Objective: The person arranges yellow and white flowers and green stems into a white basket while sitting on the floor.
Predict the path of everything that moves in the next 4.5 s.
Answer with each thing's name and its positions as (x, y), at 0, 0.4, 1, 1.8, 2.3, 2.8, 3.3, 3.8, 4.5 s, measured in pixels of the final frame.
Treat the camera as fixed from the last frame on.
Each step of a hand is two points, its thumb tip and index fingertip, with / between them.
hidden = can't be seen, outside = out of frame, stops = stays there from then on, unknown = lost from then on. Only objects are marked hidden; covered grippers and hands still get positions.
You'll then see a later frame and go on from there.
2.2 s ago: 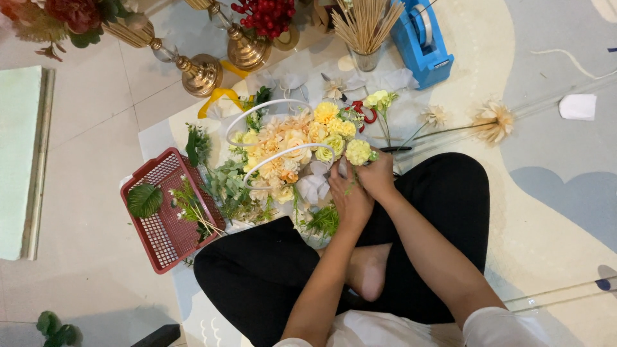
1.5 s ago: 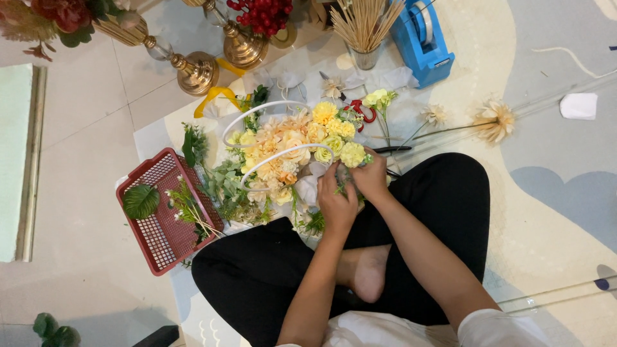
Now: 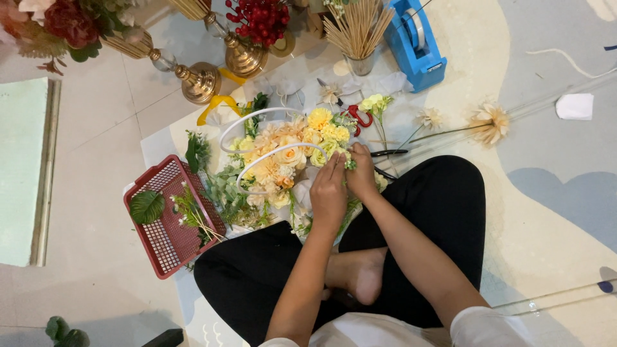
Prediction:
white tulle fabric: (303, 193) (303, 193) (303, 193) (303, 193) (303, 193) (303, 193) (303, 193) (314, 178) (311, 180)
left hand: (337, 172)/(344, 156) (340, 165)/(347, 154) (343, 165)/(347, 157) (340, 165)/(342, 156) (340, 165)/(342, 156) (343, 169)/(344, 154) (344, 187)/(343, 180) (317, 178)/(308, 174) (304, 185)/(303, 177)
right hand: (341, 156)/(344, 164) (343, 156)/(346, 166) (344, 156)/(347, 166) (342, 156)/(343, 167) (341, 156)/(342, 164) (341, 165)/(343, 152) (358, 148)/(355, 146) (341, 166)/(341, 166) (321, 185)/(320, 184)

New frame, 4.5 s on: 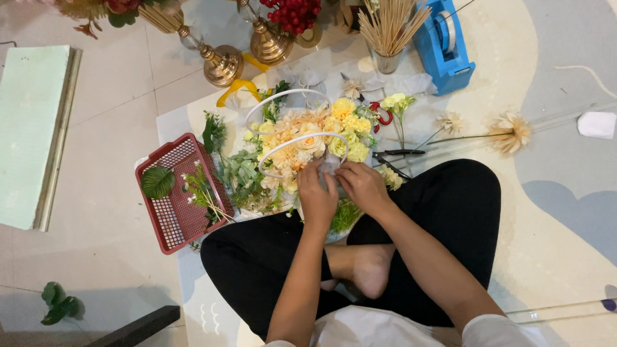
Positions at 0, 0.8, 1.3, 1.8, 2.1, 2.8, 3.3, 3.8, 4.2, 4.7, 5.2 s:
cream hydrangea sprig: (390, 176) (390, 176) (390, 176) (390, 176) (390, 176) (390, 176) (390, 176) (388, 175) (388, 153) (397, 153) (412, 146)
white tulle fabric: (330, 169) (333, 174) (332, 175) (329, 176) (325, 179) (325, 179) (325, 179) (325, 179) (325, 179) (325, 179) (338, 178)
left hand: (323, 172)/(323, 165) (334, 179)/(333, 176) (327, 183)/(329, 178) (334, 190)/(332, 183) (359, 196)/(361, 184) (350, 197)/(355, 186) (365, 193)/(360, 189) (370, 195)/(367, 195) (384, 178)/(384, 179) (364, 172)/(368, 165) (325, 170)/(332, 154)
right hand: (339, 174)/(338, 174) (338, 182)/(336, 164) (346, 173)/(342, 170) (381, 168)/(385, 169) (389, 164)/(392, 163) (388, 156)/(390, 157) (387, 157)/(390, 158) (393, 148)/(393, 152) (434, 138)/(409, 156) (375, 161)/(381, 173) (391, 153)/(389, 153)

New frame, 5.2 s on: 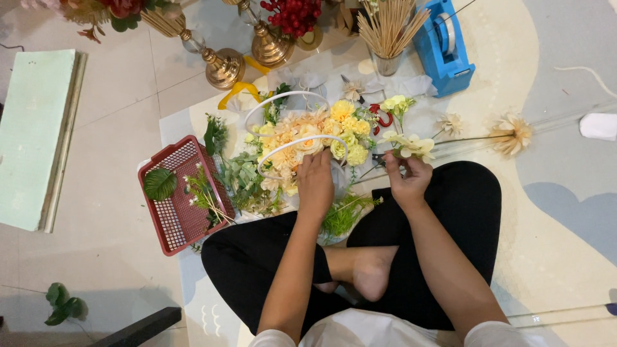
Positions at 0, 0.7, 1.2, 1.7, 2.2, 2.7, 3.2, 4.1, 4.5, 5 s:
cream hydrangea sprig: (410, 147) (356, 185) (329, 171) (327, 160) (325, 159) (325, 159) (322, 156) stops
left hand: (323, 172)/(331, 155) (344, 180)/(339, 175) (336, 177)/(327, 167) (333, 170)/(326, 163) (329, 167)/(322, 163) (328, 166)/(322, 168) (324, 170)/(326, 175) stops
right hand: (389, 154)/(388, 154) (340, 180)/(346, 174) (324, 169)/(330, 172) (328, 164)/(334, 169) (327, 164)/(334, 173) (329, 164)/(334, 170) (331, 165)/(335, 170) (334, 165)/(334, 164) (335, 164)/(332, 158) (335, 164)/(333, 157)

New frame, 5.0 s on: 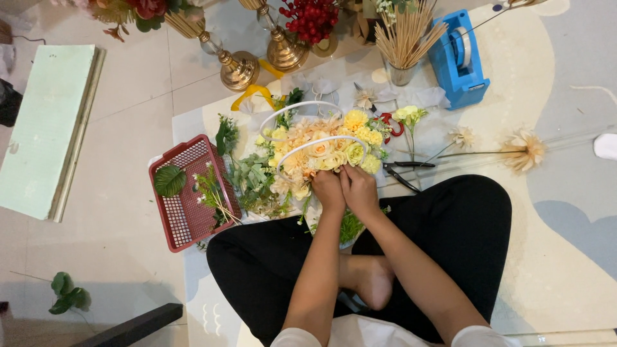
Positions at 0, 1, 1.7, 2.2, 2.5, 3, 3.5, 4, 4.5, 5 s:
yellow-green hydrangea stem: (409, 116) (409, 116) (409, 116) (409, 116) (407, 116) (428, 105) (451, 171) (445, 131) (429, 124) (397, 137)
left hand: (333, 172)/(335, 179) (336, 174)/(333, 179) (326, 171)/(326, 164) (343, 181)/(317, 167) (338, 190)/(315, 171) (344, 207)/(340, 186) (334, 206)/(328, 185) stops
right hand: (343, 171)/(341, 164) (342, 175)/(342, 167) (343, 175)/(338, 156) (409, 135)/(410, 130) (408, 138)/(420, 134) (421, 126)/(425, 127) (424, 168)/(423, 163) (421, 147)/(454, 139) (423, 147)/(432, 138) (399, 156)/(401, 144)

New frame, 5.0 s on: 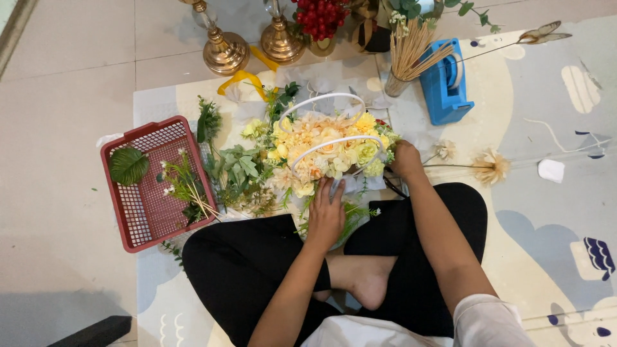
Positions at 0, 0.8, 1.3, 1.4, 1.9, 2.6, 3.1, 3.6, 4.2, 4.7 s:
yellow-green hydrangea stem: (390, 143) (479, 157) (360, 206) (349, 209) (332, 193) (325, 190) (335, 182) (331, 181) (330, 174) (330, 174)
left hand: (341, 206)/(343, 183) (340, 206)/(343, 183) (338, 209)/(342, 183) (339, 210)/(340, 186) (339, 206)/(333, 184) (340, 208)/(334, 191) (340, 210)/(336, 204) (340, 210)/(335, 202) (338, 206)/(336, 197) (336, 206)/(335, 196)
right hand: (391, 161)/(392, 150) (446, 157)/(448, 156) (339, 201)/(350, 194) (335, 200)/(345, 193) (326, 187)/(333, 179) (322, 184)/(328, 178) (331, 179)/(339, 178) (329, 177)/(338, 178) (331, 171)/(336, 172) (334, 171)/(339, 173)

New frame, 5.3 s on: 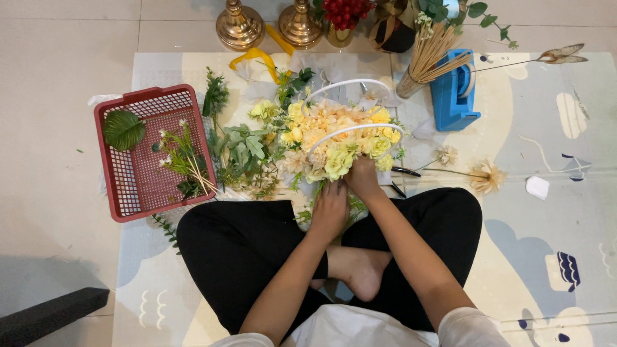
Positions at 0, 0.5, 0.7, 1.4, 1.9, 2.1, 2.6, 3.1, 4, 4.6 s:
left hand: (345, 197)/(345, 187) (339, 190)/(343, 182) (331, 177)/(336, 164) (329, 171)/(334, 166) (329, 172)/(333, 167) (330, 176)/(332, 168) (337, 179)/(334, 166) (336, 180)/(335, 166) (262, 128)/(261, 121) (268, 132)/(266, 129)
right hand: (345, 163)/(350, 166) (344, 168)/(348, 172) (340, 167)/(346, 173) (337, 161)/(344, 173) (343, 162)/(345, 173) (345, 167)/(348, 176) (348, 163)/(354, 157) (357, 156)/(364, 160) (403, 178)/(406, 180) (400, 178)/(402, 178)

